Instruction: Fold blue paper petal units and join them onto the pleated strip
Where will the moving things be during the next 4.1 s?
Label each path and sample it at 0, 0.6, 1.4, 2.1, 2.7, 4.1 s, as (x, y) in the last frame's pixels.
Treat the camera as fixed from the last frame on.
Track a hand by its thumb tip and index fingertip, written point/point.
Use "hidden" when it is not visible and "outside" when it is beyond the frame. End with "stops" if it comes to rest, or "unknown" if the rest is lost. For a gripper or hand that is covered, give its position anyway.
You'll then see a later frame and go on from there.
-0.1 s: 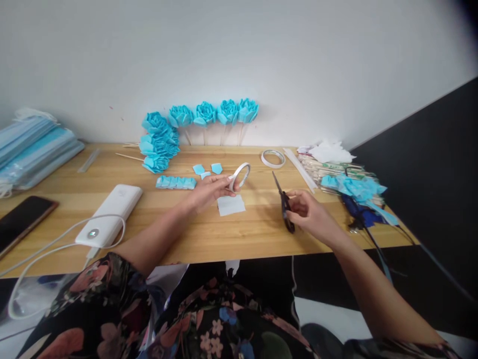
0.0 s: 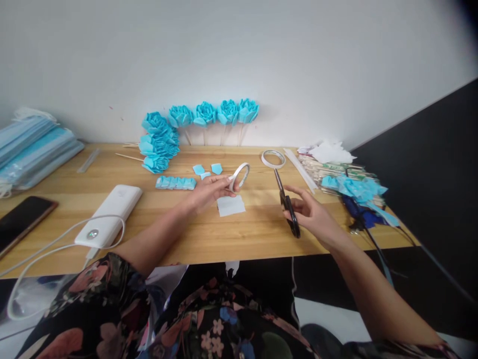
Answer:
black-handled scissors: (286, 204) (268, 213) (266, 211) (268, 215) (269, 211) (314, 214)
thin white tape roll: (240, 177) (246, 180) (251, 184) (247, 180) (250, 181) (283, 182)
left hand: (235, 178)/(239, 186) (242, 190)/(245, 193) (246, 198)/(249, 202) (241, 186)/(242, 194) (245, 197)/(244, 200) (267, 177)/(271, 168)
right hand: (280, 212)/(280, 193) (269, 212)/(245, 214) (259, 206)/(243, 214) (269, 214)/(246, 216) (263, 211)/(245, 216) (318, 220)/(300, 216)

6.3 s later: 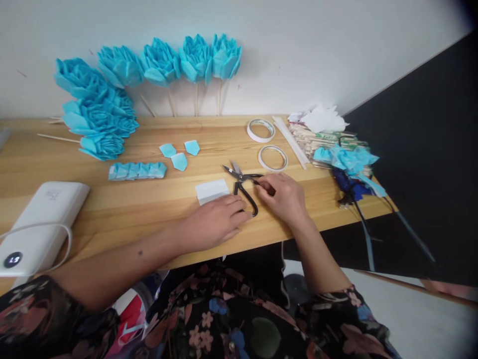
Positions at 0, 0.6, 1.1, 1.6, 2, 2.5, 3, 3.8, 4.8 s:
black-handled scissors: (243, 183) (243, 183) (239, 197) stops
blue and white paper square: (212, 191) (212, 191) (212, 191) (207, 181) (190, 164) (198, 152) (179, 156) (185, 162) (187, 162)
left hand: (241, 228)/(247, 220) (244, 228)/(250, 218) (219, 172)/(222, 176) (185, 160)/(198, 164) (187, 166)/(193, 159) (175, 154)/(187, 162) (178, 163)/(188, 156) (179, 162)/(194, 162) (192, 174)/(191, 159)
right hand: (259, 186)/(258, 186) (256, 186)/(258, 189) (253, 184)/(249, 184) (214, 185)/(215, 188) (199, 147)/(200, 165) (204, 156)/(205, 158) (209, 156)/(196, 148) (199, 169)/(199, 167) (199, 169)/(203, 170)

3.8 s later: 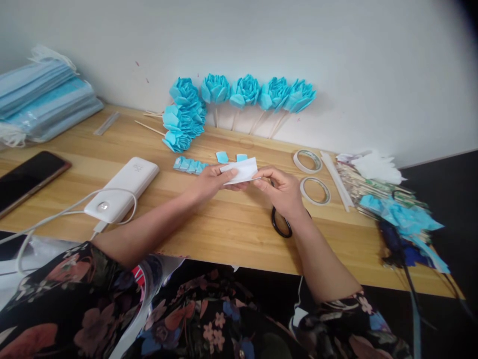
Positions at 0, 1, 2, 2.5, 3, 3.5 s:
left hand: (243, 171)/(248, 173) (246, 183)/(243, 170) (241, 182)/(245, 170) (241, 175)/(238, 164) (247, 178)/(243, 186) (244, 177)/(237, 185)
right hand: (254, 181)/(253, 180) (252, 181)/(254, 182) (247, 184)/(246, 169) (250, 179)/(251, 170) (246, 183)/(247, 169) (245, 183)/(244, 171)

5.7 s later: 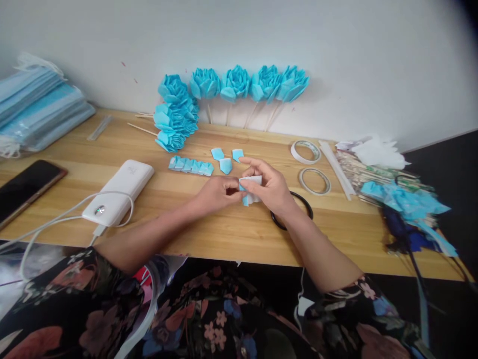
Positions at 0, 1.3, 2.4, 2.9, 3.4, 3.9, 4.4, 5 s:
blue and white paper square: (250, 188) (233, 160) (231, 163) (231, 163) (232, 163) (234, 163) (237, 166) (243, 163)
right hand: (241, 181)/(239, 160) (239, 177)/(236, 177) (243, 178)/(240, 178) (241, 176)/(236, 177) (244, 172)/(243, 173) (244, 171)/(244, 162) (237, 179)/(235, 160) (240, 176)/(240, 166)

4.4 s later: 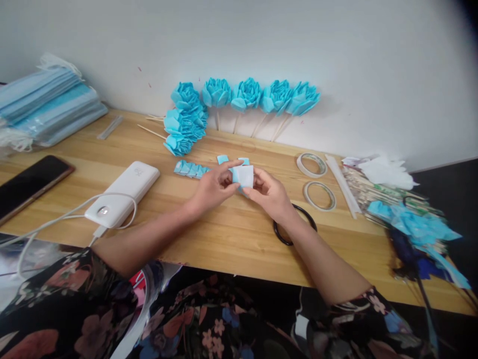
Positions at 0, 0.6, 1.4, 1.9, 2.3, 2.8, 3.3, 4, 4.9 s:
blue and white paper square: (243, 177) (249, 174) (252, 190) (251, 190) (247, 178) (252, 188) (243, 167) (244, 170) (245, 173)
right hand: (242, 190)/(241, 170) (245, 188)/(245, 177) (247, 184)/(248, 185) (249, 183)/(248, 185) (251, 181)/(247, 175) (248, 184)/(250, 184) (245, 186)/(246, 182) (249, 184)/(250, 186) (248, 184)/(251, 163)

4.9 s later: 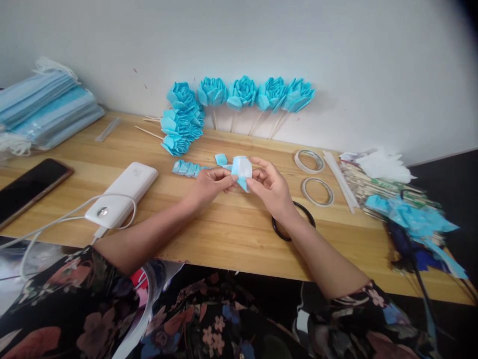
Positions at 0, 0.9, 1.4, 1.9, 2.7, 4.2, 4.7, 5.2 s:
blue and white paper square: (242, 171) (248, 185) (244, 188) (242, 188) (241, 188) (247, 178) (243, 170) (243, 174)
left hand: (240, 178)/(234, 187) (243, 186)/(236, 196) (243, 182)/(234, 194) (245, 178)/(233, 193) (239, 179)/(237, 188) (242, 184)/(239, 190) (242, 179)/(238, 187) (243, 183)/(236, 194)
right hand: (246, 181)/(248, 160) (244, 181)/(243, 169) (244, 181)/(246, 180) (252, 181)/(241, 184) (251, 174)/(244, 183) (254, 173)/(252, 172) (247, 179)/(249, 182) (249, 179)/(251, 181)

